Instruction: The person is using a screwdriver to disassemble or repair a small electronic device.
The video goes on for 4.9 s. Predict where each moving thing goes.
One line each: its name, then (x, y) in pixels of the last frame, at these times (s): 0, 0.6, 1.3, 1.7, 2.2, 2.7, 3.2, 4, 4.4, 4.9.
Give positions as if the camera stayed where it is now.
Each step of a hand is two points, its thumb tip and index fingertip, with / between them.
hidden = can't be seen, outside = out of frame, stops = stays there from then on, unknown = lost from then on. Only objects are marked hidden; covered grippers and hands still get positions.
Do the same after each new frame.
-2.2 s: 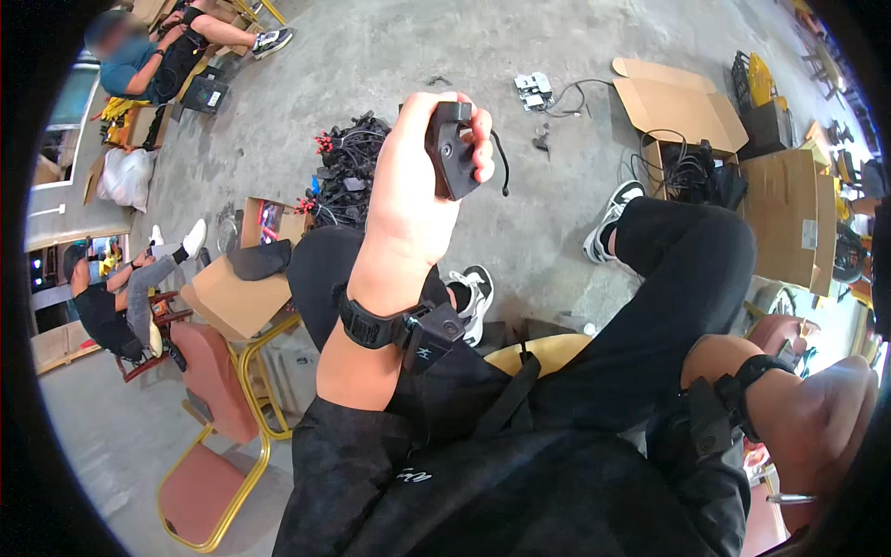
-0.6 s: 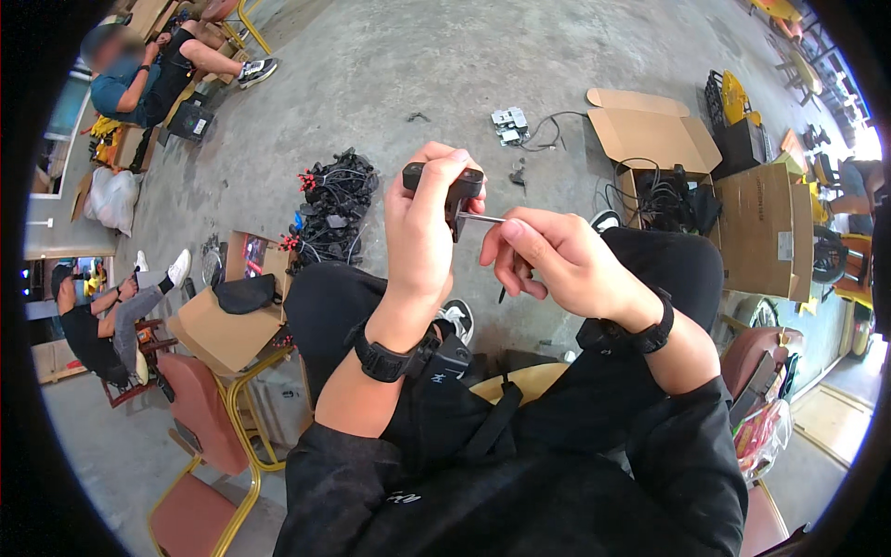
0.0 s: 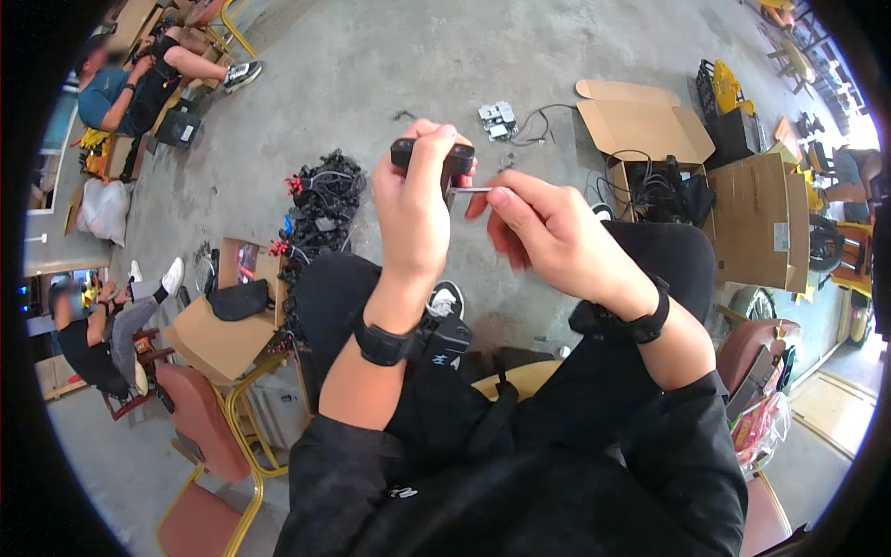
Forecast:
black plastic device with short cable: (454, 164) (450, 189) (417, 217) (415, 219) (419, 220) (421, 224) (426, 217) (431, 213) (433, 210) (424, 203)
silver L-shaped hex key: (476, 191) (478, 209) (447, 238) (446, 239) (448, 239) (449, 243) (453, 237) (452, 229) (452, 225) (446, 225)
left hand: (444, 129)/(457, 160) (434, 146)/(448, 178) (399, 181)/(418, 209) (396, 180)/(418, 212) (401, 175)/(423, 218) (409, 179)/(417, 226) (416, 174)/(424, 223) (421, 173)/(426, 220) (422, 170)/(429, 216) (415, 164)/(430, 200)
right hand: (490, 209)/(479, 219) (498, 219)/(485, 237) (465, 261)/(464, 244) (470, 261)/(461, 239) (475, 262)/(466, 240) (473, 263)/(469, 245) (476, 256)/(472, 237) (472, 234)/(467, 263) (470, 232)/(460, 264) (461, 245)/(457, 232)

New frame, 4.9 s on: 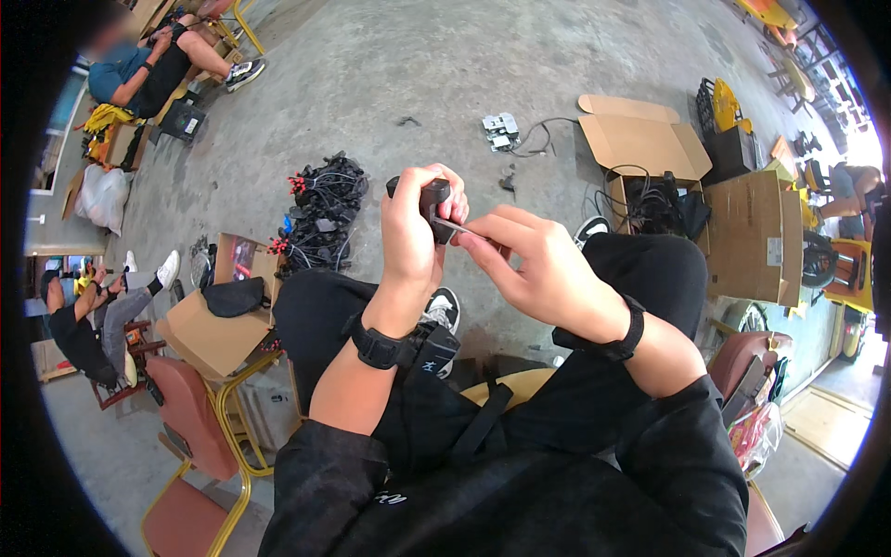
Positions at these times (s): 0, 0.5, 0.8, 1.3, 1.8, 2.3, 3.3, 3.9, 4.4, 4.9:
left hand: (426, 166)/(439, 203) (427, 169)/(437, 216) (440, 172)/(451, 218) (428, 169)/(435, 215) (431, 174)/(446, 189) (422, 173)/(442, 190) (428, 172)/(449, 181) (428, 174)/(445, 179) (419, 171)/(435, 182) (414, 172)/(431, 183)
right hand: (467, 247)/(464, 235) (472, 236)/(466, 243) (476, 235)/(466, 270) (477, 256)/(473, 246) (473, 241)/(465, 270) (468, 259)/(472, 247) (472, 246)/(469, 259) (475, 224)/(470, 264) (465, 239)/(459, 252) (465, 231)/(455, 263)

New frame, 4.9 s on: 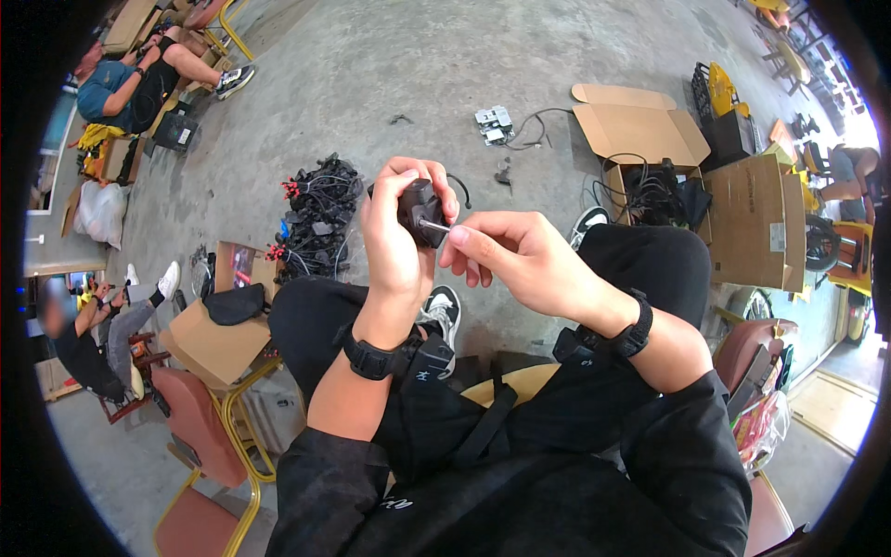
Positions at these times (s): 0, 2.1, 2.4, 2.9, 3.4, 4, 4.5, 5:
right hand: (455, 230)/(447, 263) (454, 243)/(456, 241) (457, 245)/(457, 251) (458, 246)/(460, 246) (464, 249)/(456, 237) (464, 241)/(453, 254) (464, 245)/(456, 232) (469, 222)/(451, 260)

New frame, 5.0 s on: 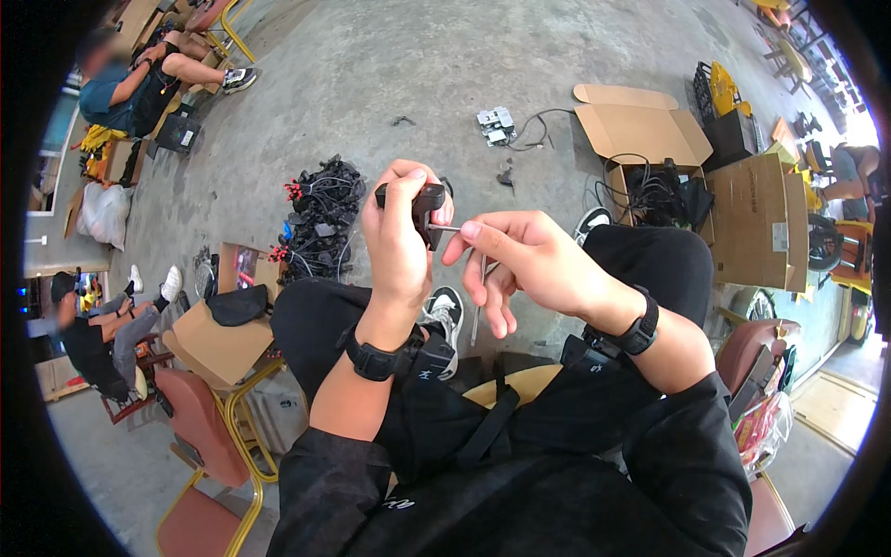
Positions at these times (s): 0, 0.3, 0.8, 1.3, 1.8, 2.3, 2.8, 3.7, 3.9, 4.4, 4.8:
right hand: (470, 224)/(452, 262) (473, 219)/(451, 260) (463, 243)/(453, 243) (469, 221)/(452, 267) (460, 233)/(450, 249) (462, 224)/(448, 263) (457, 244)/(446, 256) (461, 232)/(437, 262) (462, 232)/(438, 262) (453, 252)/(446, 240) (455, 237)/(437, 256)

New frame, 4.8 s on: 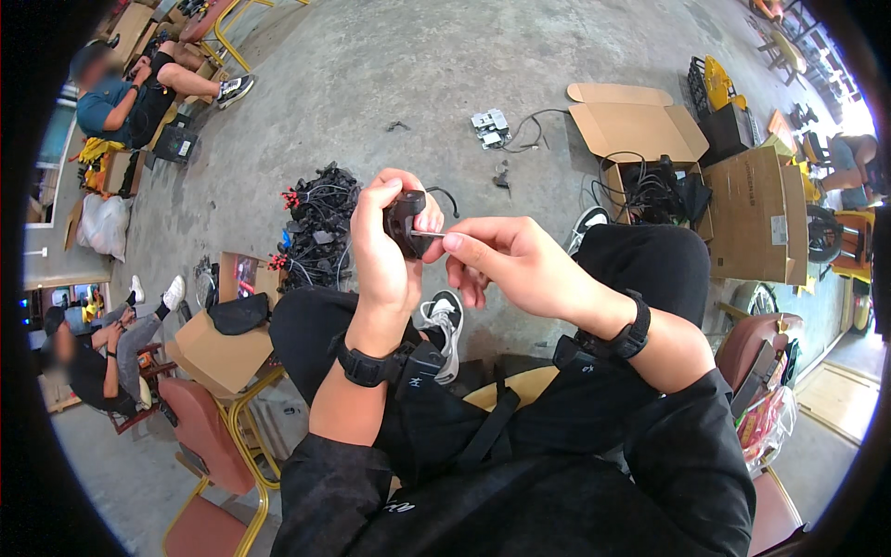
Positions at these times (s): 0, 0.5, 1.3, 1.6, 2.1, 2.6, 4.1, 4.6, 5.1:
black plastic device with short cable: (404, 223) (404, 220) (406, 218) (409, 222) (404, 224) (403, 223) (398, 224) (393, 208) (331, 291)
silver L-shaped hex key: (433, 235) (440, 240) (433, 242) (436, 239) (437, 243) (435, 242) (436, 247) (470, 217) (683, 275)
left hand: (389, 181)/(408, 200) (393, 180)/(411, 188) (396, 186)/(408, 197) (388, 185)/(410, 197) (379, 187)/(412, 196) (361, 191)/(411, 200) (360, 189)/(408, 198) (384, 166)/(405, 164) (367, 305)/(343, 277)
right hand: (446, 241)/(430, 260) (449, 256)/(436, 248) (446, 252)/(433, 261) (449, 250)/(436, 264) (447, 258)/(439, 254) (448, 245)/(434, 276) (446, 257)/(433, 264) (457, 240)/(453, 228) (653, 288)/(680, 287)

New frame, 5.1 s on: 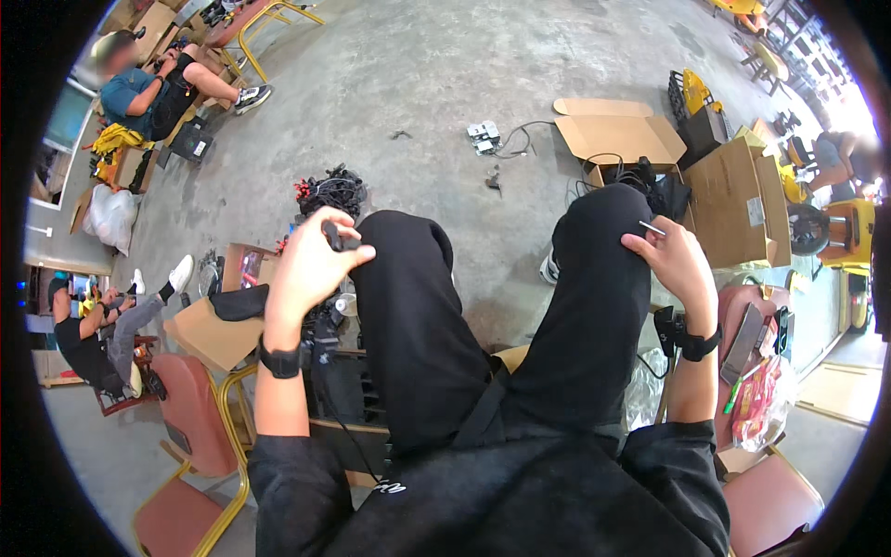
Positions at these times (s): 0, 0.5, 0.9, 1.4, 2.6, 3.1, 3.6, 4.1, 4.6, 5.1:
black plastic device with short cable: (338, 238) (327, 263) (321, 235) (398, 389) (365, 329) (347, 344) (369, 345) (342, 314) (355, 226) (372, 224)
silver L-shaped hex key: (651, 228) (611, 181) (604, 201) (590, 365) (595, 308) (608, 296) (570, 307) (490, 348) (592, 399) (589, 303)
left hand: (369, 252)/(350, 228) (346, 266)/(333, 241) (335, 243)/(320, 225) (416, 395)/(408, 387) (386, 322)/(369, 323) (372, 339)/(355, 343) (387, 346)/(376, 331) (348, 293)/(351, 295) (365, 193)/(360, 183) (335, 201)/(359, 172)
right hand: (624, 240)/(652, 243) (602, 186)/(614, 191) (591, 221)/(604, 221) (576, 374)/(587, 358) (579, 301)/(584, 305) (589, 292)/(597, 296) (551, 306)/(564, 312) (498, 392)/(484, 387) (602, 426)/(606, 416) (588, 324)/(561, 288)

